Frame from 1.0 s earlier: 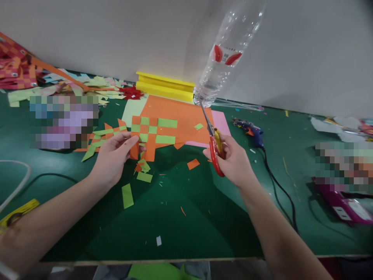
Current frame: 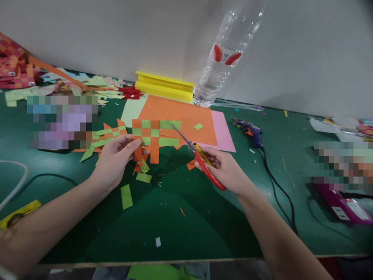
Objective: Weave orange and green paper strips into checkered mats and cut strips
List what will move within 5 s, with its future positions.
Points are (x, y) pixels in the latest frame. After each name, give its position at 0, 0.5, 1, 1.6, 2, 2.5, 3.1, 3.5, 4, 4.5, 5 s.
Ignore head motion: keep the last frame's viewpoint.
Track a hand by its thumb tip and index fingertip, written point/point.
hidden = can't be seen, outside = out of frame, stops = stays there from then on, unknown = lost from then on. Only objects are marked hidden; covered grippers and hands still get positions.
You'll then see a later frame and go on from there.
orange and green woven paper mat: (149, 135) (144, 132) (138, 129) (141, 130) (138, 129) (137, 129) (141, 131) (137, 127) (138, 126) (147, 131) (151, 135)
red and yellow handled scissors: (198, 152) (199, 149) (192, 158) (192, 158) (193, 157) (189, 162) (189, 164) (189, 164) (192, 159) (192, 161) (190, 165)
left hand: (143, 140)/(135, 141) (139, 138)/(132, 140) (134, 137)/(126, 139) (137, 138)/(128, 140) (135, 137)/(127, 139) (135, 139)/(125, 143) (138, 141)/(128, 144) (135, 139)/(124, 141) (139, 139)/(136, 143) (144, 144)/(141, 154) (148, 148)/(143, 156)
right hand: (193, 165)/(189, 151) (196, 162)/(196, 150) (195, 169)/(192, 153) (195, 170)/(191, 158) (196, 168)/(192, 157) (192, 173)/(186, 156) (194, 175)/(188, 166) (195, 174)/(190, 163) (197, 171)/(192, 155) (197, 172)/(192, 157) (196, 176)/(189, 161)

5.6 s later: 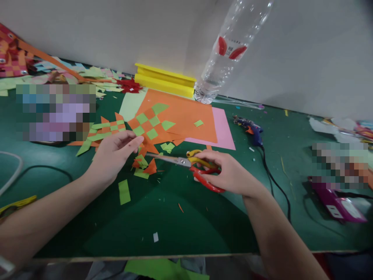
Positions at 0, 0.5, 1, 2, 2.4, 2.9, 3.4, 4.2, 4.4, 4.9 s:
orange and green woven paper mat: (148, 128) (157, 140) (162, 147) (148, 129) (153, 134) (154, 135) (153, 135) (164, 155) (166, 159) (170, 173)
red and yellow handled scissors: (191, 164) (212, 136) (213, 136) (188, 162) (187, 164) (187, 164) (188, 168) (216, 137) (215, 139) (217, 140)
left hand: (144, 138)/(139, 149) (149, 145)/(147, 149) (150, 149)/(149, 150) (146, 143)/(138, 147) (151, 148)/(142, 149) (151, 148)/(142, 150) (151, 148)/(142, 148) (151, 149)/(152, 148) (154, 155)/(154, 156) (162, 164)/(161, 166)
right hand: (198, 174)/(190, 161) (211, 146)/(213, 136) (212, 146)/(213, 135) (195, 175)/(191, 153) (195, 179)/(188, 157) (194, 178)/(188, 158) (198, 176)/(188, 164) (218, 145)/(228, 134) (220, 142)/(222, 135) (182, 164)/(181, 163)

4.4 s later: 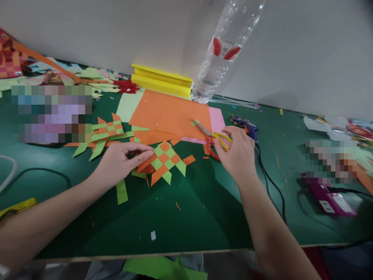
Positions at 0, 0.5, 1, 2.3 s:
orange and green woven paper mat: (163, 159) (166, 172) (159, 165) (164, 172)
left hand: (151, 154)/(151, 156) (159, 164)/(158, 166) (152, 155)/(153, 154) (152, 158)/(159, 159)
right hand: (215, 141)/(218, 134) (178, 163)/(178, 163) (166, 158)/(169, 164) (180, 152)/(182, 159)

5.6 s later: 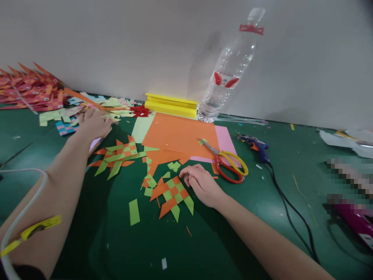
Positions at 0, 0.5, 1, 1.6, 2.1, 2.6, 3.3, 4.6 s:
tiny white craft piece: hidden hidden hidden (128, 119) (135, 119) (143, 120) hidden hidden
right hand: (189, 175)/(181, 179) (189, 175)/(181, 180) (189, 176)/(181, 181) (188, 176)/(180, 181) (188, 176)/(180, 181) (187, 176)/(180, 181) (185, 178)/(181, 179) (181, 181)/(178, 183)

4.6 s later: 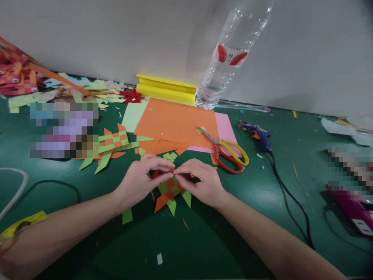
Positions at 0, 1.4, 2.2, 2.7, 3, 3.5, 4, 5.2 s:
left hand: (173, 172)/(173, 170) (172, 174)/(173, 178) (172, 175)/(171, 181) stops

